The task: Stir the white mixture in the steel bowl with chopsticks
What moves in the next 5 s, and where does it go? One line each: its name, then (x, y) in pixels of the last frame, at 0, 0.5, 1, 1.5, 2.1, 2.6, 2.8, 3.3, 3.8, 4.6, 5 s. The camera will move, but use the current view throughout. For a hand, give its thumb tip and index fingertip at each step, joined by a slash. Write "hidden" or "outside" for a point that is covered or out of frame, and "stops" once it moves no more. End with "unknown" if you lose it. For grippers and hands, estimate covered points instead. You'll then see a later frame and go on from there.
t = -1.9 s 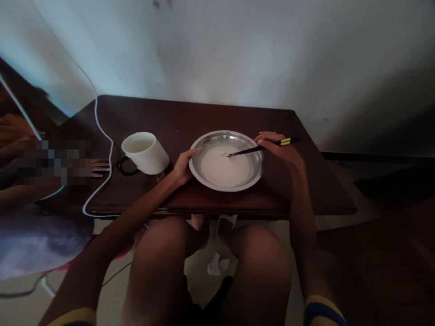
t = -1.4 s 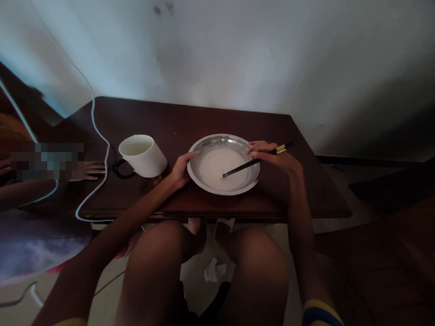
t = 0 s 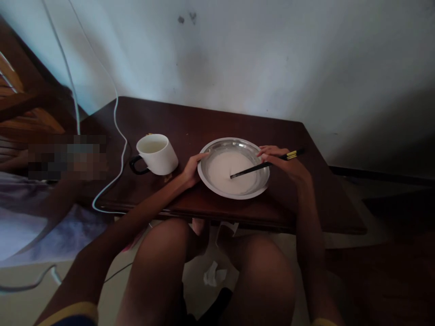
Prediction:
black chopsticks with gold bands: (268, 164) (267, 156) (274, 164) (263, 161) (273, 166) (271, 157) (269, 159) (272, 156) (266, 165) (258, 164) (261, 165)

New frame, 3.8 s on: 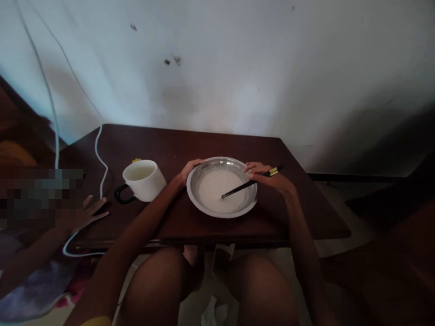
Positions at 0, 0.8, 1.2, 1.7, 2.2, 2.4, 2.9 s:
black chopsticks with gold bands: (253, 182) (245, 182) (249, 182) (250, 178) (258, 178) (245, 174) (250, 175)
right hand: (247, 175)/(248, 180) (245, 175)/(246, 179) (247, 174)/(247, 179) (248, 171)/(249, 178) (253, 167)/(255, 176) (244, 171)/(243, 174) (247, 171)/(247, 175)

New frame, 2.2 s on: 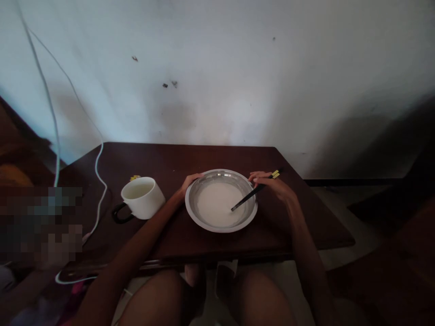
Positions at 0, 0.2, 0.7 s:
black chopsticks with gold bands: (258, 189) (244, 186) (249, 186)
right hand: (251, 179)/(254, 187) (243, 182)/(243, 186) (246, 182)/(247, 187)

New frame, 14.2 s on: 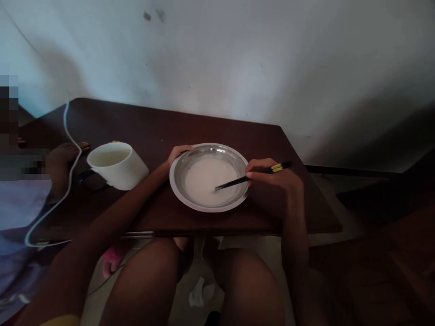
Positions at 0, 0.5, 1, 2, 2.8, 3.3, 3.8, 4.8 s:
black chopsticks with gold bands: (254, 176) (239, 173) (243, 163) (264, 170) (266, 171) (239, 175) (243, 162) (251, 179)
right hand: (242, 174)/(245, 177) (236, 174)/(238, 175) (240, 164)/(243, 168) (245, 166)/(251, 173) (248, 166)/(254, 174) (237, 173)/(239, 179) (241, 160)/(243, 166) (241, 173)/(243, 178)

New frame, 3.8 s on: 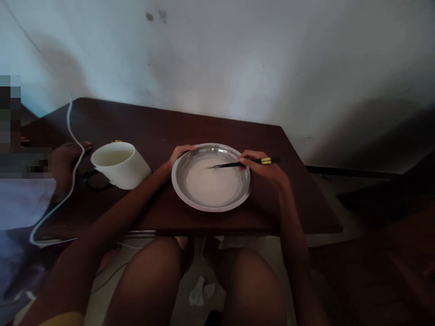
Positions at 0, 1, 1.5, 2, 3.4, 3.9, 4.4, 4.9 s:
black chopsticks with gold bands: (245, 164) (253, 181) (236, 170) (242, 161) (240, 164) (242, 163) (243, 160) (246, 162)
right hand: (243, 162)/(245, 168) (243, 175)/(245, 180) (239, 170)/(239, 175) (238, 163)/(238, 169) (237, 165)/(237, 171) (236, 163)/(237, 169) stops

